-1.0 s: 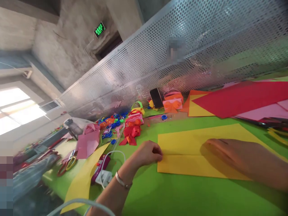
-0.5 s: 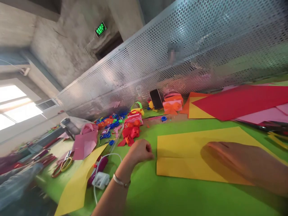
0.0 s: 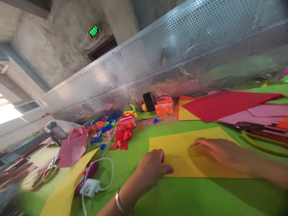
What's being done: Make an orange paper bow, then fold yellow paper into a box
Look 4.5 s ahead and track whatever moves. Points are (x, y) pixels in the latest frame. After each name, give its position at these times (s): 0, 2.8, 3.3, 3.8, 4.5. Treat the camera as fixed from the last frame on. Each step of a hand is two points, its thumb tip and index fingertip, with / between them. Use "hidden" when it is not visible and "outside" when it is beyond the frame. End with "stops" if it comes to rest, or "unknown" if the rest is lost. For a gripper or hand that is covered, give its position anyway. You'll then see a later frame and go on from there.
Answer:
yellow paper sheet with lengthwise creases: (191, 153) (182, 170) (176, 160) stops
left hand: (168, 168)/(164, 166) (175, 169)/(167, 179) (176, 182)/(172, 182) (165, 172)/(164, 178) (152, 164)/(150, 165)

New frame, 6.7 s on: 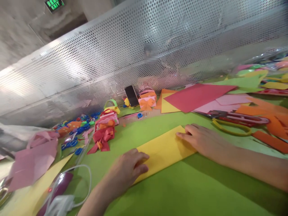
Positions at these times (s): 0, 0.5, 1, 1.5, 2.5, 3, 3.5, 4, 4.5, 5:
yellow paper sheet with lengthwise creases: (160, 153) (158, 153) (156, 153) (154, 155) (150, 157) (152, 160) (162, 161) (157, 161) (155, 159) (158, 161)
left hand: (145, 164)/(149, 160) (162, 154)/(169, 140) (170, 157)/(170, 141) (170, 158)/(172, 143) (169, 158)/(171, 143) (173, 163)/(172, 143) (172, 173)/(163, 146) (143, 210)/(151, 183) (160, 148)/(158, 135) (151, 172)/(146, 150)
right hand: (191, 136)/(178, 135) (188, 136)/(178, 136) (189, 136)/(177, 135) (187, 134)/(180, 134) (205, 183)/(188, 150) (162, 140)/(157, 130) (168, 150)/(163, 143) (166, 149)/(160, 133) (164, 148)/(159, 135) (164, 150)/(159, 134)

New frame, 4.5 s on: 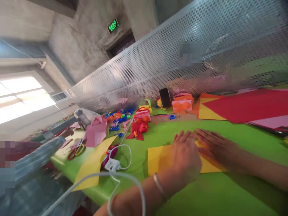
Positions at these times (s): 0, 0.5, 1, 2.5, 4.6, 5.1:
yellow paper sheet with lengthwise creases: (187, 158) (190, 161) (195, 155) (202, 153) hidden (195, 149)
left hand: (196, 147)/(193, 136) (183, 166)/(178, 147) (170, 161)/(169, 146) (179, 149)/(189, 142) (159, 128)/(164, 132) (229, 159)/(241, 162)
right hand: (198, 152)/(193, 138) (197, 154)/(192, 137) (173, 148)/(168, 138) (225, 154)/(222, 159) unknown

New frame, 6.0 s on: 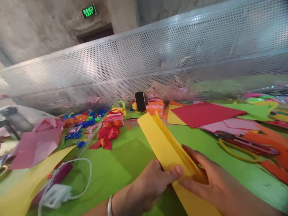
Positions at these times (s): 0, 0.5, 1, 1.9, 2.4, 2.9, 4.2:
yellow paper sheet with lengthwise creases: (176, 161) (184, 161) (181, 154) (182, 155) (184, 160) (185, 162) (190, 178)
left hand: (189, 171)/(190, 165) (165, 145)/(167, 145) (159, 158)/(162, 146) (161, 160)/(164, 148) (167, 165)/(168, 155) (168, 159)/(170, 154) (178, 179)/(186, 194)
right hand: (182, 172)/(178, 149) (190, 166)/(183, 152) (196, 151)/(190, 144) (195, 153)/(192, 144) (198, 156)/(193, 150) (200, 160)/(196, 151) (195, 167)/(189, 164)

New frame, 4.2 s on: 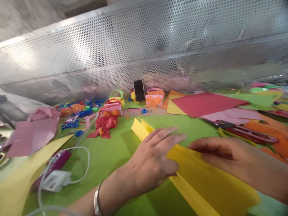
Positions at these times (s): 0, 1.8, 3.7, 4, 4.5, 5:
yellow paper sheet with lengthwise creases: (187, 165) (168, 153) hidden (161, 136) (167, 139) (177, 140)
left hand: (175, 166)/(183, 179) (178, 167)/(183, 153) (147, 116)/(162, 124) (145, 120)/(169, 128) (147, 121)/(177, 134) (189, 151)/(186, 142)
right hand: (193, 155)/(186, 152) (199, 142)/(189, 133) unknown

